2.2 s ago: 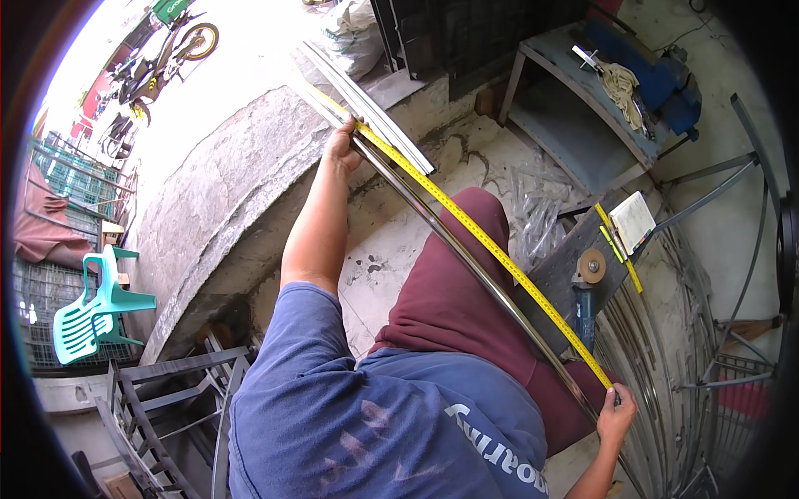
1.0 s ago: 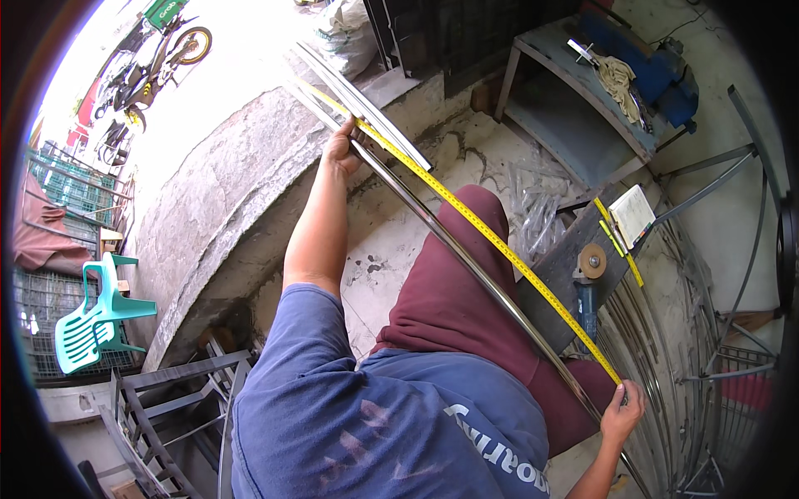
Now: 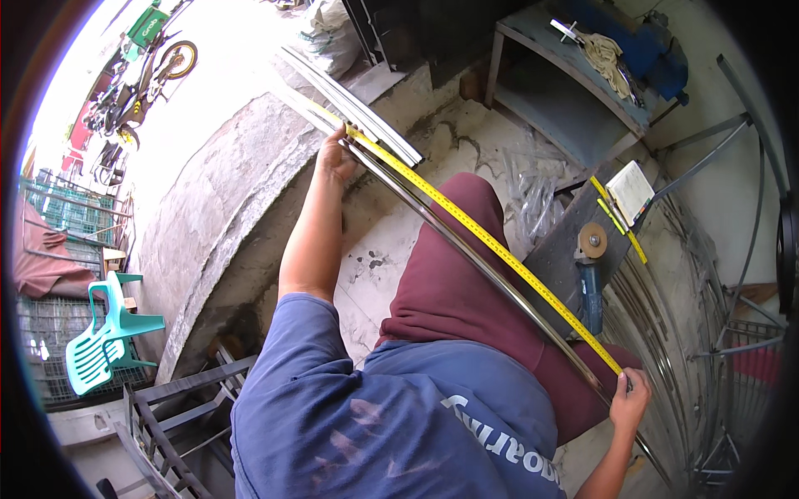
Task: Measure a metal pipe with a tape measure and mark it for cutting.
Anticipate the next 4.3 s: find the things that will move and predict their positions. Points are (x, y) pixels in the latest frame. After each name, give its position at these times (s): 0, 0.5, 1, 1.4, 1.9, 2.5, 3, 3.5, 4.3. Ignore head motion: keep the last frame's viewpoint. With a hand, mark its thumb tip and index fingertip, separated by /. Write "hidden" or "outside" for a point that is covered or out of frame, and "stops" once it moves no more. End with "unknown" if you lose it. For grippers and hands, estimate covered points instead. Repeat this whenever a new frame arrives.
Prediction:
yellow tape measure: (482, 235) (524, 298) (532, 309) (522, 304) (509, 294) (519, 300) (516, 304) (541, 315) (534, 298)
long shiny metal pipe: (484, 268) (507, 316) (520, 325) (494, 314) (479, 308) (488, 314) (548, 326) (546, 329) (541, 315)
left hand: (339, 122)/(353, 125) (369, 168)/(379, 178) (383, 184)/(393, 188) (303, 114)/(309, 119) (288, 119)/(289, 120) (298, 124)/(304, 127) (537, 309)/(553, 282) (524, 315)/(528, 301) (504, 276)/(506, 262)
right hand: (624, 375)/(626, 371) (615, 388)/(616, 385) (617, 397)/(618, 395) (617, 394)/(617, 392) (621, 395)/(620, 393) (625, 400)/(625, 398) (626, 399)/(627, 397) (620, 394)/(621, 391) (608, 373)/(608, 370)

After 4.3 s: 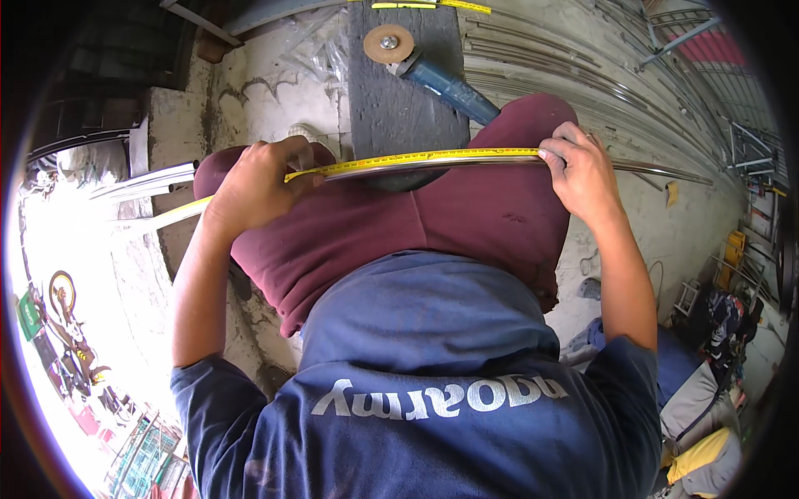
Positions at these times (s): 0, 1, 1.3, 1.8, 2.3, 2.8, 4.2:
yellow tape measure: (368, 163) (299, 163) (298, 149) (260, 129) (230, 121) (192, 139) (236, 159)
long shiny metal pipe: (399, 168) (279, 187) (311, 162) (307, 162) (275, 170) (488, 141) (305, 158)
left hand: (316, 180)/(307, 166) (169, 160)/(149, 167) (131, 214)/(139, 213) (193, 188)/(201, 184) (171, 194)/(157, 213) (162, 163)/(185, 150) (108, 236)/(110, 233)
right hand: (547, 153)/(545, 149) (564, 151)/(564, 146) (577, 144)/(578, 138) (450, 86)/(452, 81) (398, 86)/(403, 81) (308, 138)/(309, 130) (600, 105)/(602, 99)

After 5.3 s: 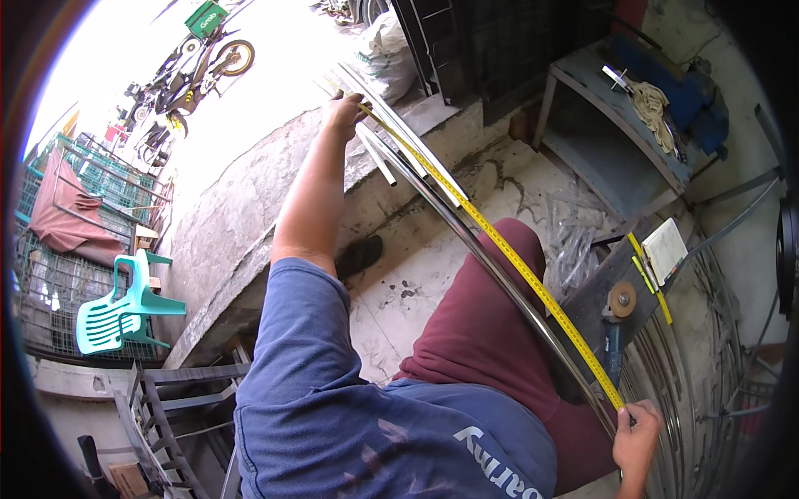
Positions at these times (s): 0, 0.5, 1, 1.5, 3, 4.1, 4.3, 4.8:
yellow tape measure: (499, 242) (504, 247) (511, 243) (500, 230) (504, 224) (540, 333) (548, 343) (570, 362)
long shiny metal pipe: (506, 286) (505, 285) (505, 286) (505, 286) (506, 286) (544, 362) (544, 362) (546, 369)
left hand: (361, 94)/(342, 93) (366, 103)/(349, 101) (364, 100)/(358, 101) (376, 103)/(370, 103) (366, 105)/(370, 105) (424, 157)/(423, 136) (493, 235)/(503, 215) (545, 323)/(553, 310)
right hand: (625, 413)/(628, 410) (635, 432)/(640, 427) (655, 427)/(659, 424) (624, 385)/(627, 383) (636, 371)/(639, 367) (619, 423)/(619, 421) (626, 432)/(624, 430) (632, 443)/(632, 440)

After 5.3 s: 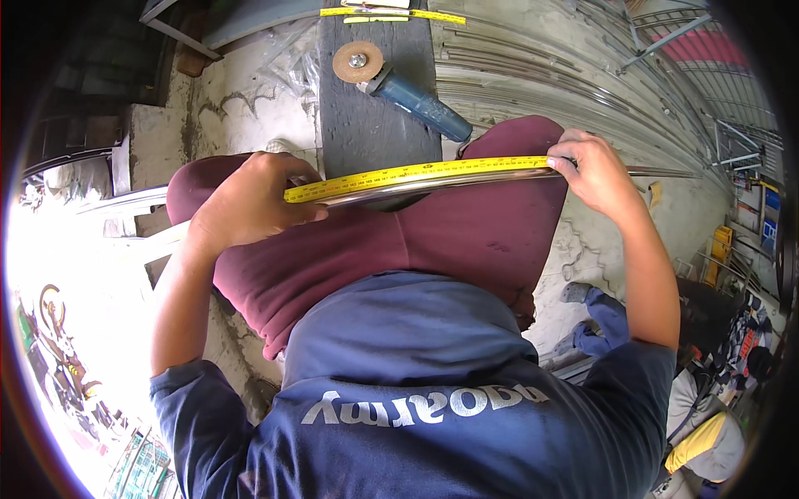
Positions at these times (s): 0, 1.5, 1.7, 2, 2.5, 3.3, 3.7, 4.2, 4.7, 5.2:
yellow tape measure: (375, 178) (358, 174) (360, 177) (364, 176) (380, 173) (386, 175) (329, 179) (225, 195) (199, 161) (173, 151)
long shiny metal pipe: (393, 191) (380, 186) (382, 188) (384, 186) (384, 186) (390, 191) (362, 188) (282, 185) (289, 169) (283, 166)
left hand: (317, 211)/(314, 183) (230, 232)/(220, 209) (232, 232)/(225, 203) (271, 217)/(266, 193) (365, 176)/(353, 169) (371, 181)/(350, 177) (317, 190)/(300, 177) (113, 244)/(117, 271) (101, 224)/(110, 209) (107, 228)/(113, 210)
right hand: (557, 161)/(556, 155) (537, 153)/(535, 151) (539, 155)/(536, 151) (538, 157)/(534, 151) (534, 156)/(531, 150) (531, 169)/(531, 152) (555, 153)/(553, 144) (485, 138)/(488, 135) (413, 115)/(422, 113) (311, 93)/(322, 90)

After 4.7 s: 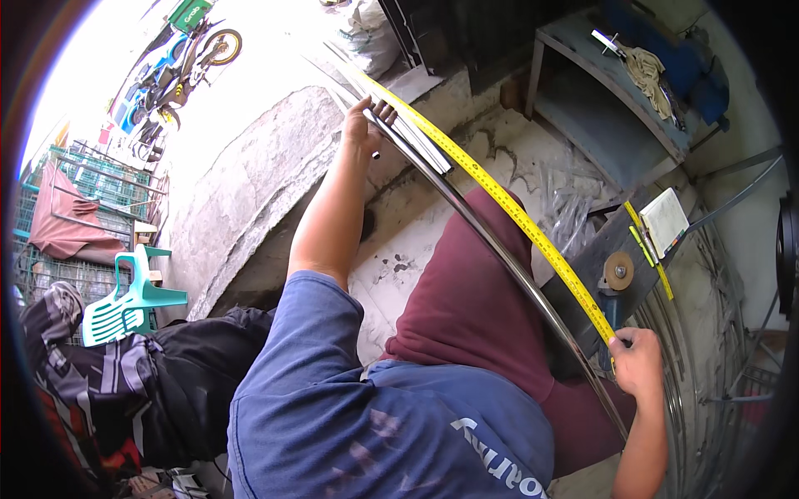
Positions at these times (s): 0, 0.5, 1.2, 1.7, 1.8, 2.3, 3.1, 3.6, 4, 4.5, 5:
yellow tape measure: (493, 190) (496, 164) (457, 123) (450, 112) (447, 111) (443, 110) (440, 110) (438, 116) (444, 143) (465, 187) (515, 258)
long shiny metal pipe: (502, 254) (499, 247) (490, 227) (487, 218) (486, 216) (484, 212) (484, 216) (485, 216) (488, 221) (494, 238) (515, 286)
left hand: (367, 94)/(383, 96) (365, 100)/(380, 99) (369, 108)/(385, 103) (369, 108)/(387, 104) (370, 108)/(387, 105) (371, 107)/(389, 104) (369, 107)/(389, 105) (370, 106)/(388, 105) (374, 107)/(387, 105) (379, 116)/(395, 114) (401, 145)/(415, 144)
right hand: (615, 339)/(616, 339) (599, 269)/(600, 271) (563, 207)/(564, 212) (554, 195)/(558, 201) (553, 194)/(557, 199) (551, 189)/(554, 194) (546, 189)/(550, 190) (545, 196)/(549, 201) (546, 236)/(551, 244) (571, 304)/(571, 314) (606, 366)/(604, 368)

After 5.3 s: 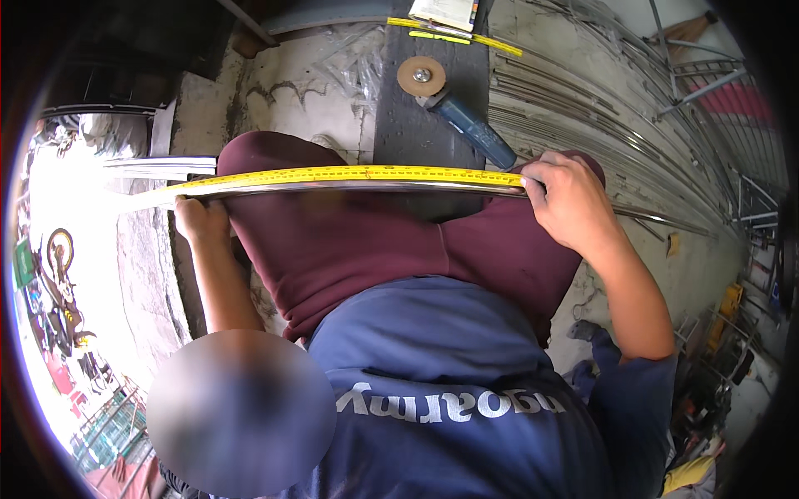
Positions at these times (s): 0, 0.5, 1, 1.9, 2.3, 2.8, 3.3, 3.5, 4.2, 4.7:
yellow tape measure: (356, 173) (394, 172) (395, 170) (391, 176) (392, 177) (410, 180) (410, 178) (410, 177) (413, 180) (416, 183)
long shiny metal pipe: (399, 187) (416, 187) (416, 186) (415, 189) (415, 190) (418, 191) (420, 191) (420, 191) (418, 195) (416, 197)
left hand: (179, 191)/(188, 176) (177, 189)/(184, 174) (162, 182)/(171, 168) (158, 190)/(172, 176) (224, 171)/(202, 154) (394, 177)/(383, 161) (394, 178)/(385, 164) (396, 177)/(383, 167) stops
right hand: (532, 179)/(530, 182) (587, 190)/(584, 187) (593, 194)/(591, 190) (596, 199)/(595, 193) (595, 197)/(594, 192) (594, 198)/(593, 192) (593, 198)/(592, 192) (592, 200)/(591, 192) (556, 211)/(565, 187) (507, 206)/(508, 187)

